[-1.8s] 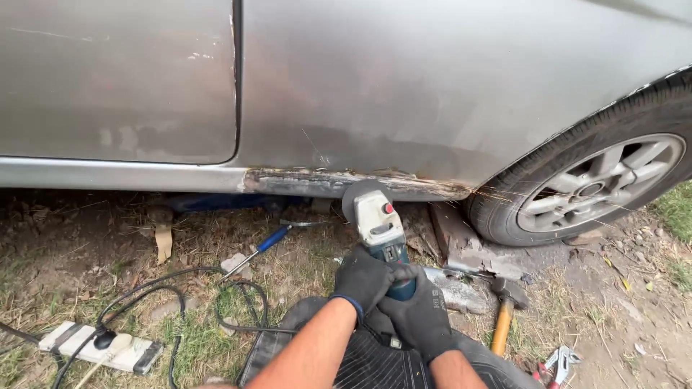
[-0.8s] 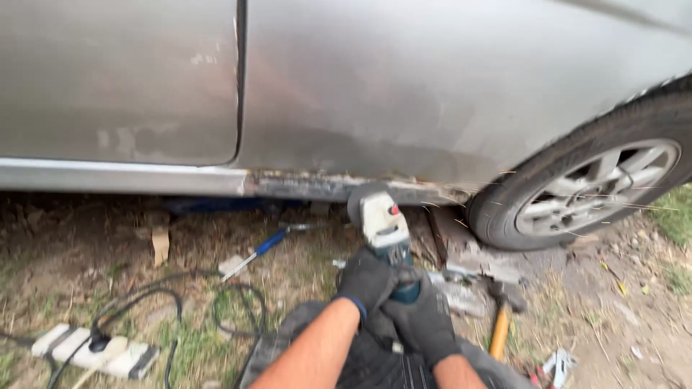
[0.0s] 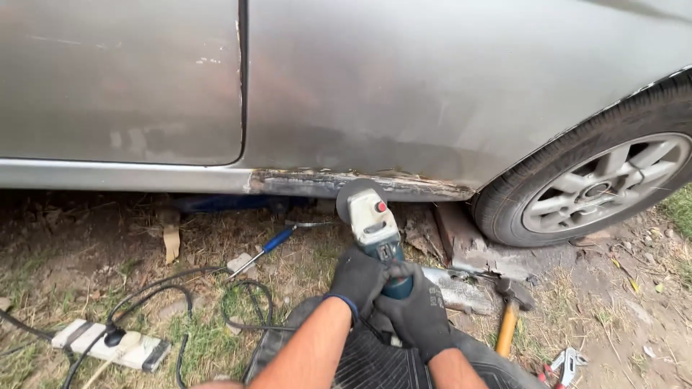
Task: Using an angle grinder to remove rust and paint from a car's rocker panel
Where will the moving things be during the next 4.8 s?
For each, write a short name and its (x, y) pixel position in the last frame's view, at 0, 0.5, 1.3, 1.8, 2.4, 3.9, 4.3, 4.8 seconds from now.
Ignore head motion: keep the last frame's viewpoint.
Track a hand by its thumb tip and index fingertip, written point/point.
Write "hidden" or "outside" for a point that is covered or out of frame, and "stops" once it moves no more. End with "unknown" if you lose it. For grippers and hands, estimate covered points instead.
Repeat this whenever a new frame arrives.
right hand: (374, 302)/(390, 282) (381, 300)/(397, 276) (380, 300)/(391, 278) (379, 302)/(391, 279) (381, 300)/(403, 263) (372, 304)/(385, 280) (376, 306)/(387, 283) (380, 304)/(391, 279)

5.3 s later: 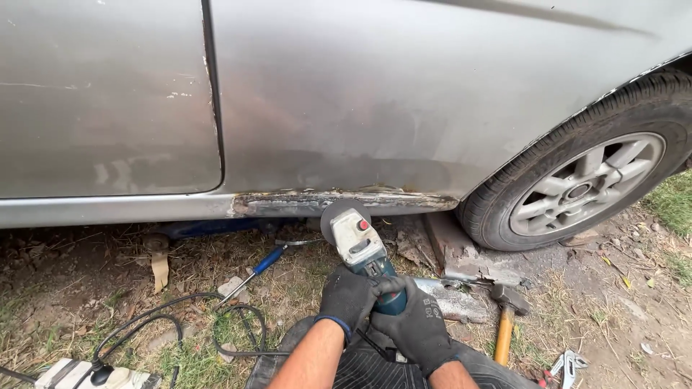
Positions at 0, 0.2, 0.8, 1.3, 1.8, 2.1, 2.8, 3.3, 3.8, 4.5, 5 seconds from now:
blue and silver angle grinder: (362, 251) (365, 252) (368, 254) (375, 259) (364, 258) (376, 256) (360, 247) (380, 250) (393, 253) (404, 251) (398, 251)
left hand: (386, 283)/(376, 278) (389, 282)/(369, 276) (389, 284)/(385, 288) (394, 287)/(383, 292) (391, 284)/(384, 282) (403, 286)/(384, 275) (373, 279)/(375, 276) (400, 286)/(369, 274) (403, 284)/(380, 272) (417, 283)/(393, 270) (412, 279)/(383, 273)
right hand: (374, 319)/(385, 293) (372, 317)/(382, 290) (372, 320)/(390, 300) (380, 323)/(396, 300) (369, 322)/(386, 299) (372, 318)/(389, 299) (368, 316)/(379, 287) (382, 318)/(393, 293) (388, 317)/(403, 294) (391, 313)/(411, 292) (389, 312)/(406, 295)

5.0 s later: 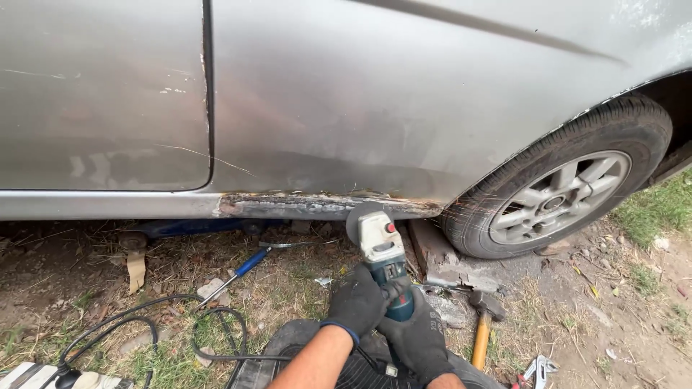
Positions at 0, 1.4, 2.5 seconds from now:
blue and silver angle grinder: (383, 253) (395, 254) (356, 255)
left hand: (396, 281)/(368, 275) (418, 276)/(380, 276) (382, 271)/(368, 279)
right hand: (373, 313)/(390, 297) (384, 314)/(400, 296) (360, 322)/(381, 289)

